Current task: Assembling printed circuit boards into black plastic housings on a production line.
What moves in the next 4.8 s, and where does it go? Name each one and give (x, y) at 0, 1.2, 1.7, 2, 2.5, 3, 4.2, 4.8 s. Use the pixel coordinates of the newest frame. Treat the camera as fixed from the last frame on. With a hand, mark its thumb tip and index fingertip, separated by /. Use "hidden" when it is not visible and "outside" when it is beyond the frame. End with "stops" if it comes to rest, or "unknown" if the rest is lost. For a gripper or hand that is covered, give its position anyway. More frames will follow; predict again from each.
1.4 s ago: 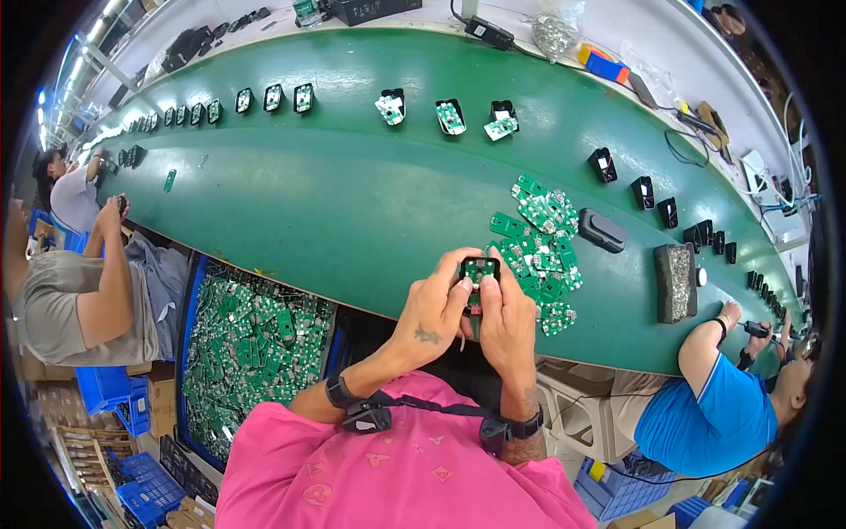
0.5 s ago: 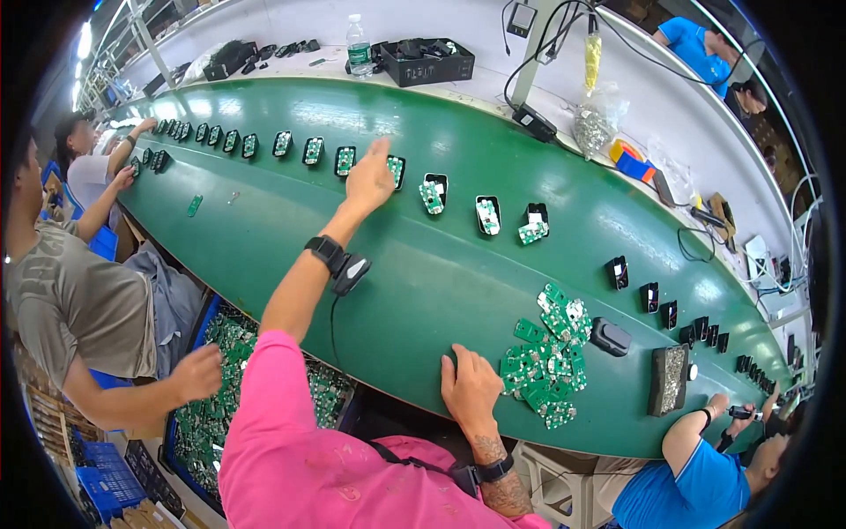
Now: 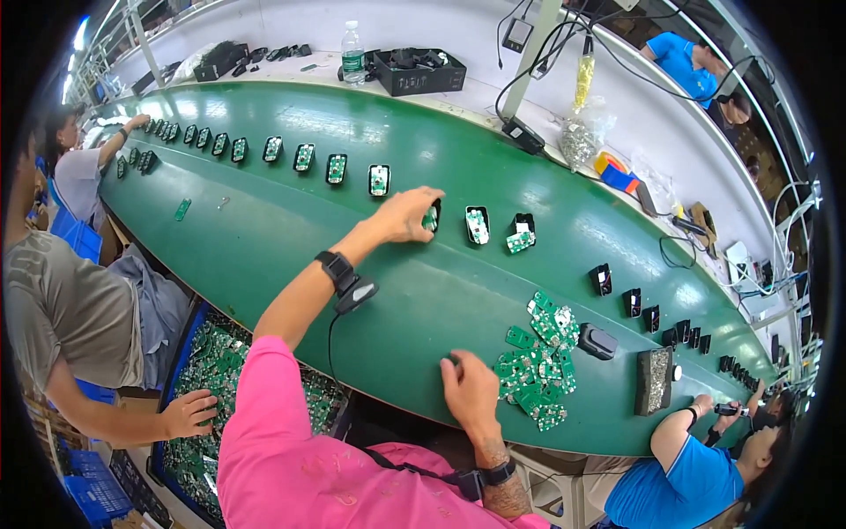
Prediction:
black plastic housing: (432, 214) (438, 347) (443, 344) (441, 345) (435, 343) (441, 357) (455, 359) (458, 359)
green circuit board: (430, 220) (431, 352) (432, 347) (429, 358) (427, 353) (437, 361) (456, 373) (456, 376)
left hand: (429, 237)/(441, 194) (433, 371)/(422, 349) (416, 355)/(417, 338) (413, 351)/(419, 327) (421, 349)/(428, 322) (436, 367)/(444, 333) (442, 380)/(453, 340) (444, 383)/(462, 349)
right hand: (446, 361)/(456, 352) (440, 347)/(446, 338) (466, 350)/(469, 342) (460, 344)/(459, 337) (443, 358)/(450, 331) (459, 360)/(464, 347) (463, 389)/(465, 386) (463, 388)/(464, 385)

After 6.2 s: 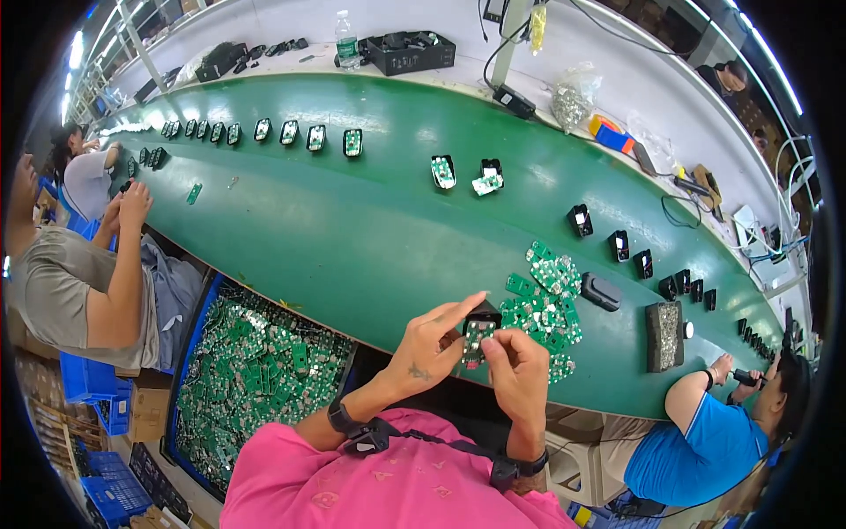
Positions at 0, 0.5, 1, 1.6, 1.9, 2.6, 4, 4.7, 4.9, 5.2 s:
black plastic housing: (481, 333) (475, 331) (471, 320) (473, 319) (421, 220) (386, 146) stops
green circuit board: (478, 339) (475, 332) (471, 321) (473, 319) (421, 220) (386, 146) stops
black plastic housing: (443, 171) (443, 171) (443, 171) (443, 171) (443, 171) (443, 171) (455, 288) (453, 284) (462, 278) (477, 284)
green circuit board: (443, 173) (443, 173) (443, 173) (443, 173) (443, 173) (443, 173) (445, 297) (454, 291) (463, 279) (477, 288)
left hand: (466, 338)/(480, 295) (454, 345)/(468, 303) (459, 323)/(464, 295) (460, 316)/(468, 294) (413, 218)/(418, 205) (459, 191)/(420, 150) (436, 347)/(455, 331) (454, 334)/(460, 298) (456, 325)/(460, 286) (463, 333)/(474, 298)
right hand: (484, 339)/(487, 343) (483, 332)/(485, 338) (484, 321)/(490, 319) (478, 312)/(483, 287) (443, 302)/(463, 283) (434, 314)/(441, 307) (470, 324)/(467, 312) (473, 329)/(481, 313) (461, 333)/(467, 320) (473, 326)/(475, 324)

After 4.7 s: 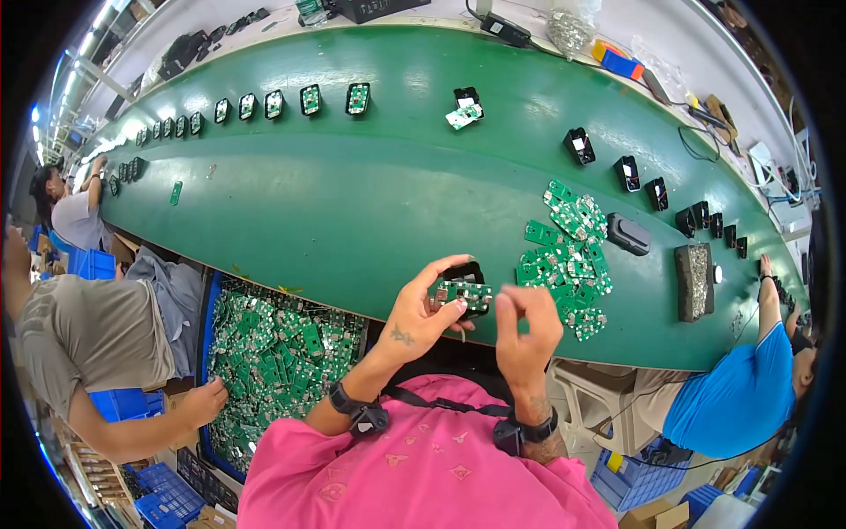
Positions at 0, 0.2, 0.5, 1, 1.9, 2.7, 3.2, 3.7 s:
black plastic housing: (463, 284) (472, 276) (488, 282) (488, 282) (495, 275) (509, 284) stops
green circuit board: (465, 296) (474, 286) (487, 293) (487, 293) (502, 293) (513, 302) stops
left hand: (466, 308)/(468, 264) (467, 298)/(467, 253) (477, 306)/(484, 264) (483, 304)/(482, 259) (487, 307)/(493, 258) (489, 315)/(518, 271) (493, 315)/(520, 269) (499, 314)/(511, 261)
right hand: (488, 300)/(495, 281) (475, 308)/(479, 293) (487, 299)/(490, 296) (502, 294)/(501, 289) (515, 304)/(516, 304) (520, 315)/(523, 315) stops

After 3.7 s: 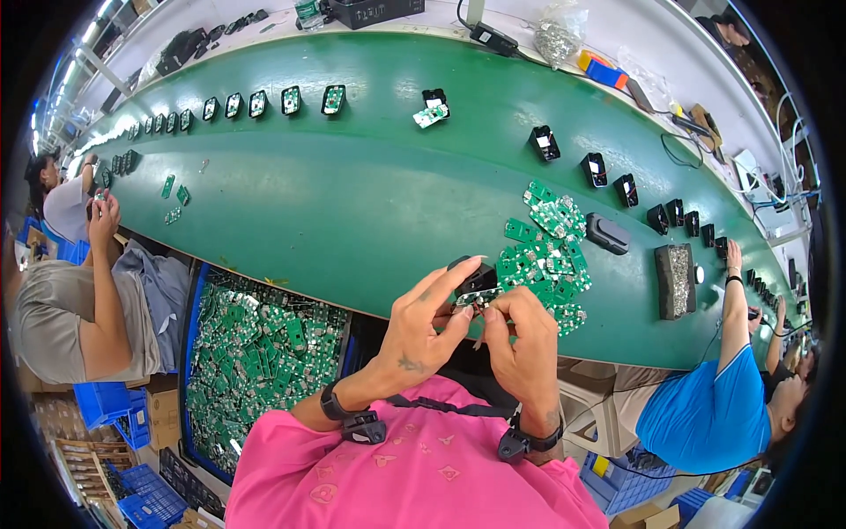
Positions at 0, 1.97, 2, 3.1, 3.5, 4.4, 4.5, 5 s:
black plastic housing: (475, 278) (490, 285) (489, 285) (490, 288) (490, 306) (515, 291) (510, 289) (505, 283)
green circuit board: (478, 298) (493, 308) (493, 308) (506, 296) (506, 309) (518, 293) (513, 289) (505, 280)
left hand: (464, 312)/(476, 259) (472, 313)/(493, 263) (473, 313)/(493, 263) (486, 315)/(488, 255) (489, 315)/(499, 260) (483, 300)/(499, 257) (485, 296)/(497, 258) (480, 278)/(487, 256)
right hand: (490, 312)/(492, 316) (495, 316)/(496, 318) (495, 316)/(497, 318) (511, 299)/(522, 305) (519, 304)/(518, 308) (506, 291)/(512, 307) (502, 290)/(512, 307) (501, 279)/(504, 255)

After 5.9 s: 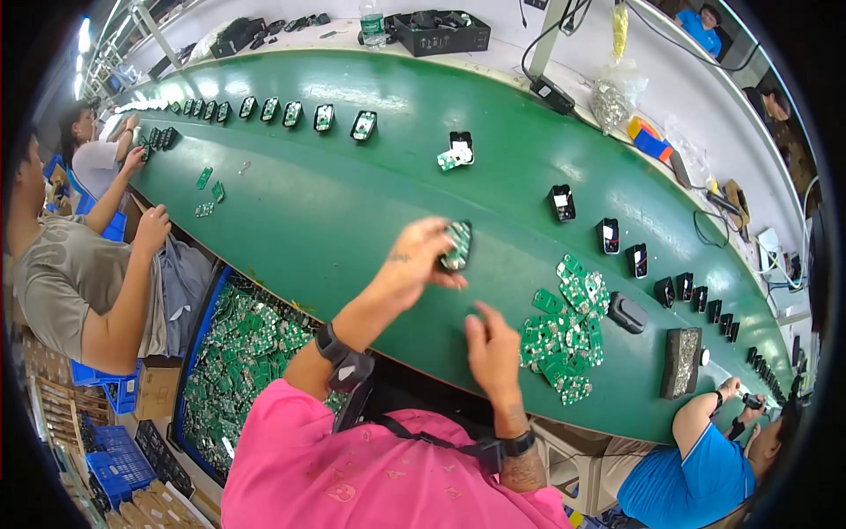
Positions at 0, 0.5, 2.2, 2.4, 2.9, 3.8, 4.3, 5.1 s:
black plastic housing: (455, 246) (404, 134) (415, 144) stops
green circuit board: (455, 246) (404, 134) (415, 143) stops
black plastic housing: (461, 145) (461, 145) (521, 317) (517, 324) (522, 340) (537, 352) stops
green circuit board: (455, 157) (455, 157) (512, 334) (515, 344) (515, 344) (524, 357) (516, 362) (520, 363)
left hand: (448, 235)/(457, 235) (402, 124)/(391, 104) (495, 297)/(506, 290) (497, 300)/(509, 297) (504, 356)/(520, 311) (513, 364)/(522, 313) (508, 368)/(517, 318) (512, 371)/(526, 320)
right hand: (470, 320)/(476, 306) (448, 326)/(453, 321) (515, 344)/(518, 339) (517, 345)/(526, 337) (521, 345)/(533, 339) (530, 355)/(526, 351) (525, 362)/(519, 358) (531, 369)/(525, 367)

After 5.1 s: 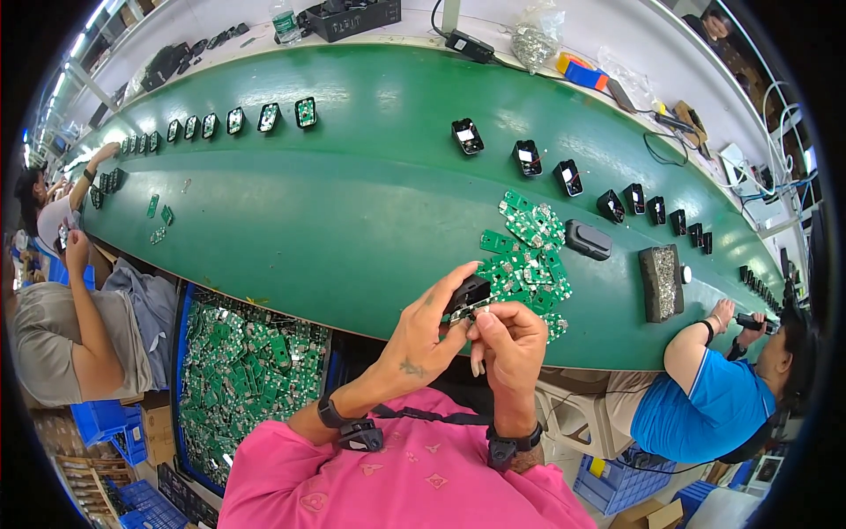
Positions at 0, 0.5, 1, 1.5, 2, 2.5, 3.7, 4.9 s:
black plastic housing: (468, 294) (468, 291) (468, 291) (458, 285) (464, 288) (459, 287) (483, 301) (482, 309)
green circuit board: (468, 309) (466, 308) (465, 309) (462, 305) (468, 308) (462, 304) (504, 318) (490, 314)
left hand: (466, 321)/(469, 264) (469, 319)/(473, 263) (467, 319)/(471, 263) (456, 315)/(458, 257) (453, 321)/(471, 261) (459, 317)/(465, 260) (487, 328)/(488, 275) (473, 321)/(487, 273)
right hand: (484, 314)/(479, 314) (483, 316)/(478, 311) (485, 313)/(469, 313) (476, 317)/(479, 313) (477, 319)/(476, 315) (484, 312)/(486, 305) (528, 300)/(516, 318) (502, 300)/(506, 312)

